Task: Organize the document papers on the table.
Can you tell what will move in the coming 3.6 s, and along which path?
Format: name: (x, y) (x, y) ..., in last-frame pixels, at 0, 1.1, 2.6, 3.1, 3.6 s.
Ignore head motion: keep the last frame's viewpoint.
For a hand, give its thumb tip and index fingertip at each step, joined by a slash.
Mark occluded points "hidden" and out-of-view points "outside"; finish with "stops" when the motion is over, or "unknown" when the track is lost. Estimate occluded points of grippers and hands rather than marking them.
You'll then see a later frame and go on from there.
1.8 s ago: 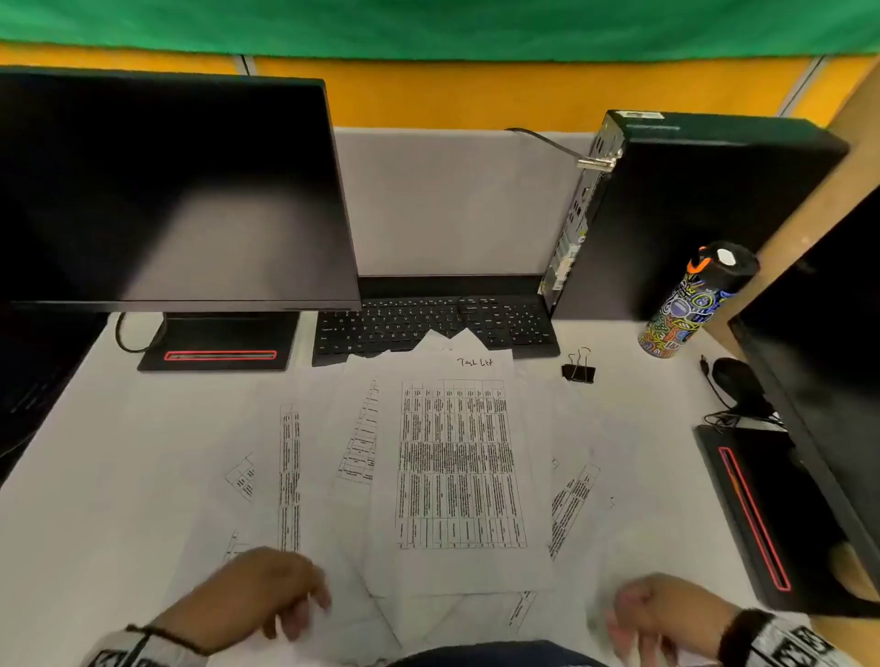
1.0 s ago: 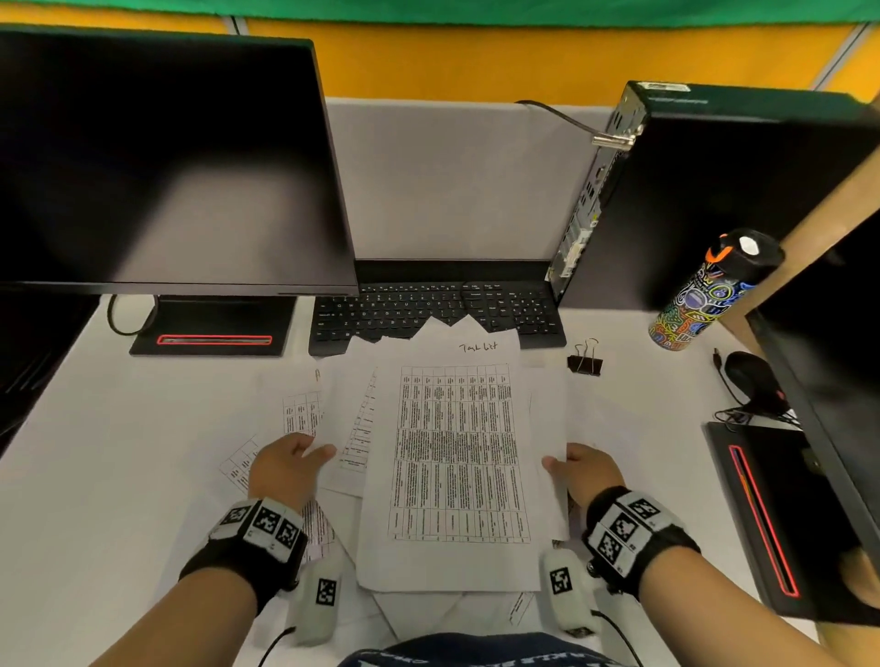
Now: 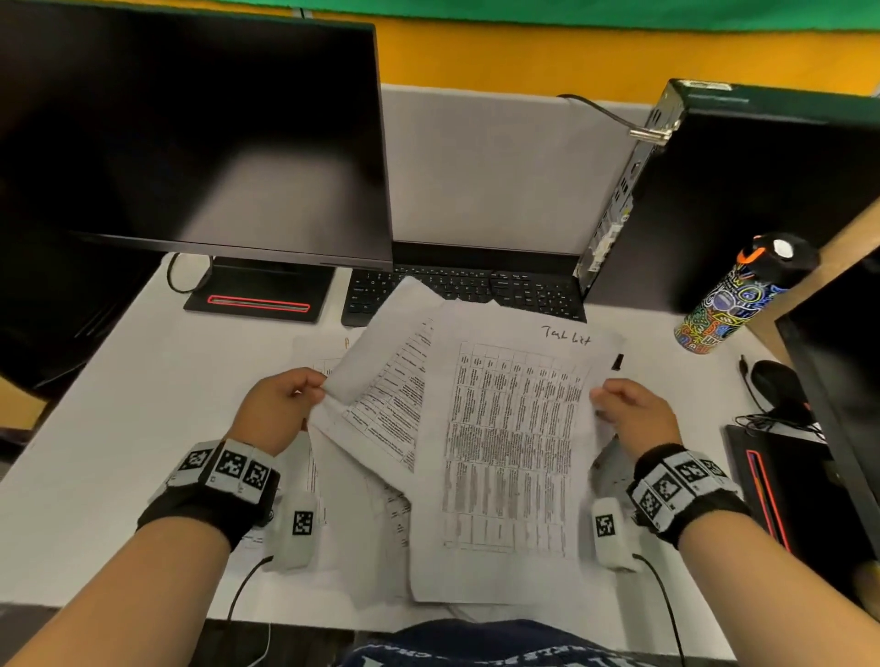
paper stack headed Task List: (481, 447) (480, 456) (367, 480) (417, 412) (467, 331)
left hand: (315, 394)/(332, 394) (341, 407)/(349, 411) (309, 433)/(313, 422) (354, 350)/(344, 338) (370, 319)/(355, 288)
right hand: (591, 391)/(590, 390) (528, 381)/(529, 374) (491, 434)/(494, 431) (509, 401)/(493, 405) (531, 361)/(561, 313)

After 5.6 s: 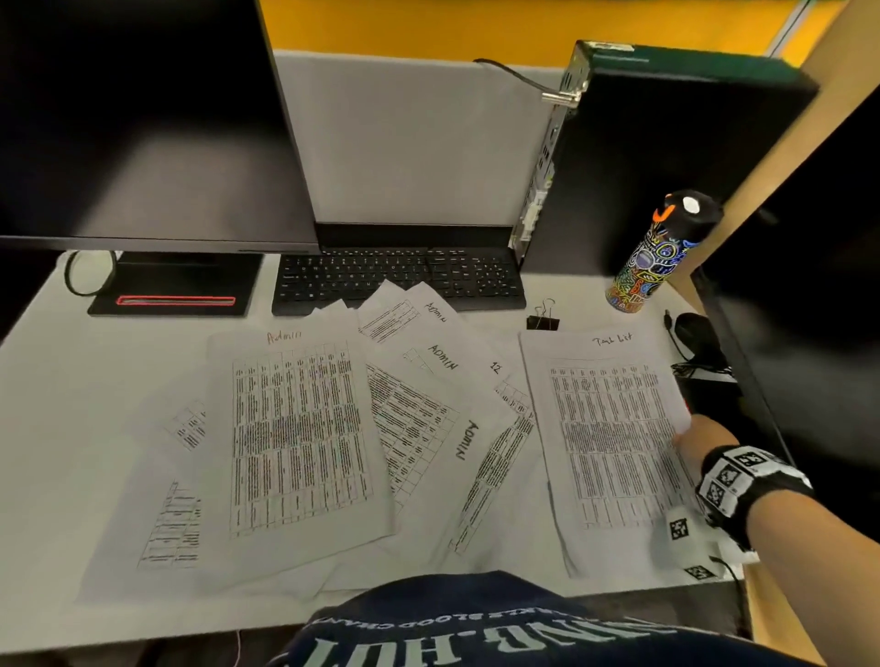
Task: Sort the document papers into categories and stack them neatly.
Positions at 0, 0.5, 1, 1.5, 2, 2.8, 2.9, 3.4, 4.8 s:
paper stack headed Admin in orange: (337, 437) (337, 437) (337, 437) (275, 436) (245, 449) (265, 443) (276, 442) (255, 420) (190, 431)

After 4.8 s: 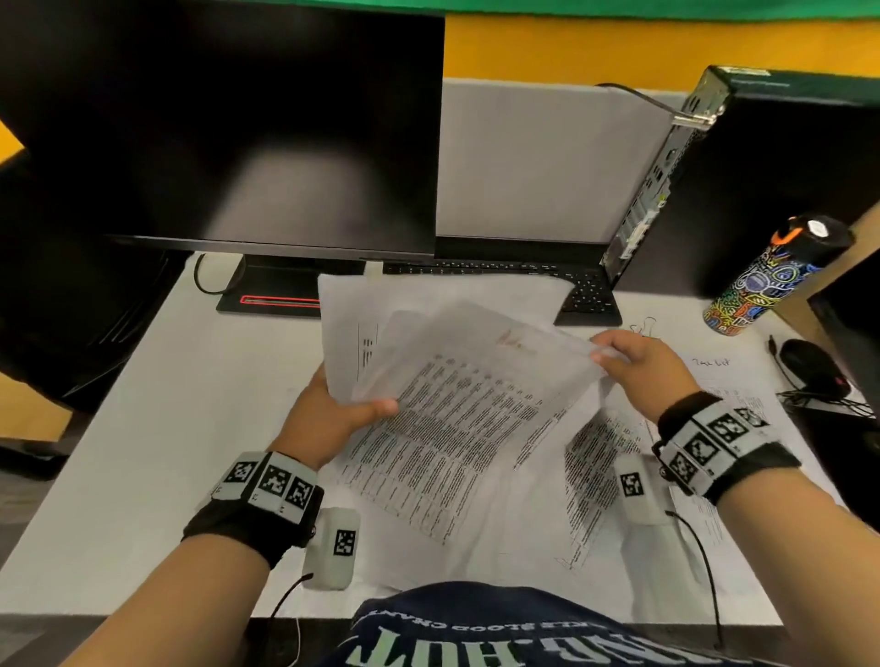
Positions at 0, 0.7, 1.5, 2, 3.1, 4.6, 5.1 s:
paper stack headed Admin in orange: (454, 419) (463, 310) (478, 336) (490, 334) (481, 339) hidden hidden
left hand: (398, 406)/(377, 367) (421, 337)/(401, 297) (411, 299)/(379, 272) (409, 323)/(401, 295) (408, 332)/(406, 305) unknown
right hand: (593, 353)/(584, 359) (553, 318)/(564, 279) (555, 324)/(590, 284) (559, 340)/(589, 302) (569, 325)/(578, 290) unknown

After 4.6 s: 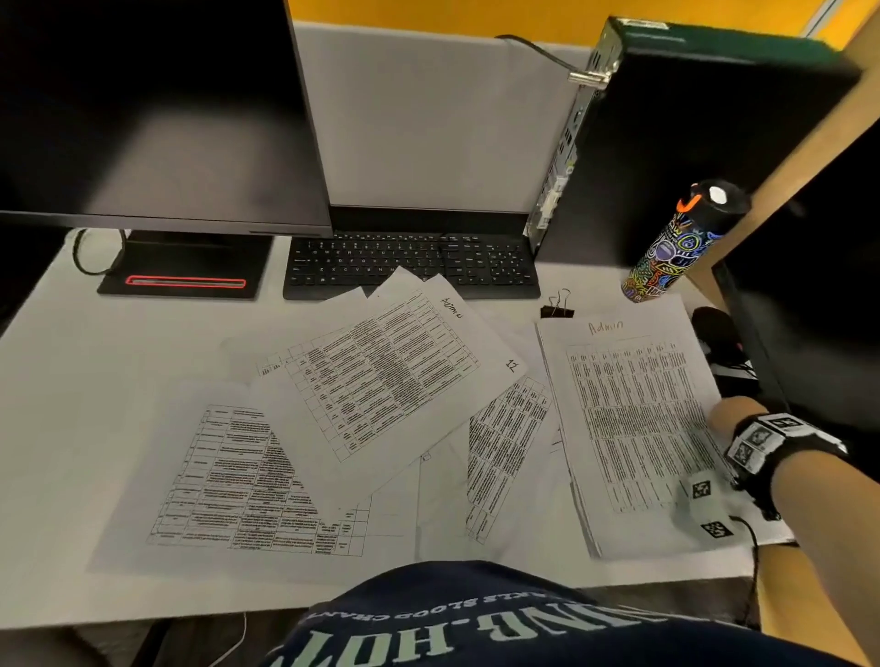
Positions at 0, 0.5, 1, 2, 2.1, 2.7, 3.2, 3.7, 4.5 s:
paper stack headed ADMIN 12: (385, 385) (385, 385) (385, 385) (372, 425) (352, 432) (332, 415) (308, 447) (304, 435) (309, 271)

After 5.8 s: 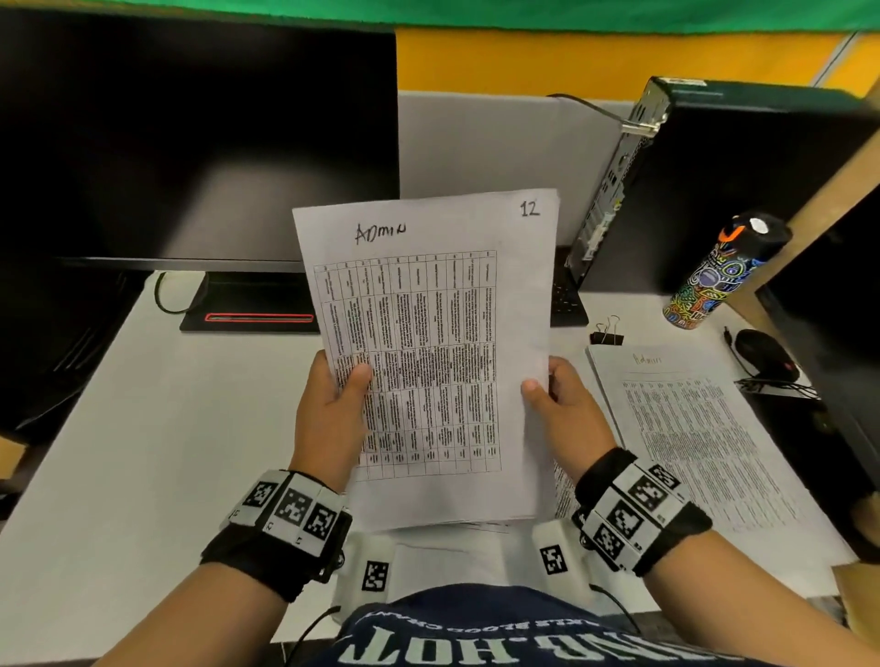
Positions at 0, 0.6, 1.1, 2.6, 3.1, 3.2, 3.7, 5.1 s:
paper stack headed ADMIN 12: (432, 360) (520, 398) hidden (684, 443) stops
paper stack with printed tables, no heading: (461, 543) (461, 543) (461, 543) (461, 543) (448, 450) (427, 448) (403, 447) (420, 473)
left hand: (361, 363)/(361, 332) (449, 412)/(451, 386) unknown
right hand: (525, 378)/(524, 361) (607, 414)/(591, 390) unknown

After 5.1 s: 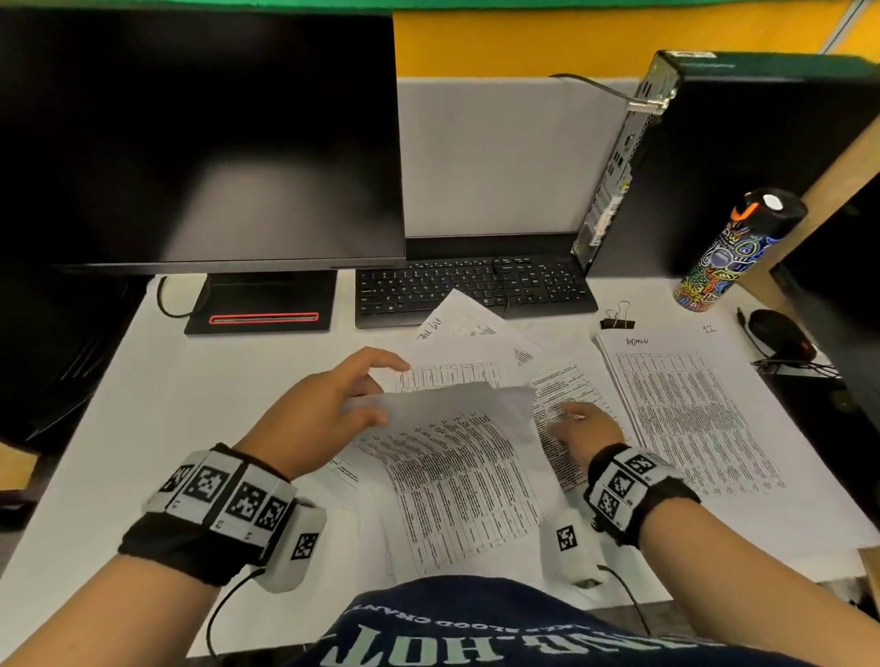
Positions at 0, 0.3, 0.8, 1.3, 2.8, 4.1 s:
paper stack with printed tables, no heading: (454, 479) (443, 477) (440, 438) (455, 395) (474, 329) hidden
left hand: (387, 412)/(407, 386) (379, 413)/(390, 416) (386, 342)/(382, 341) (384, 352)/(368, 326) (399, 337)/(395, 307) unknown
right hand: (548, 430)/(553, 411) (525, 439)/(505, 431) (520, 395)/(509, 391) (546, 377)/(534, 362) (556, 349)/(565, 322) unknown

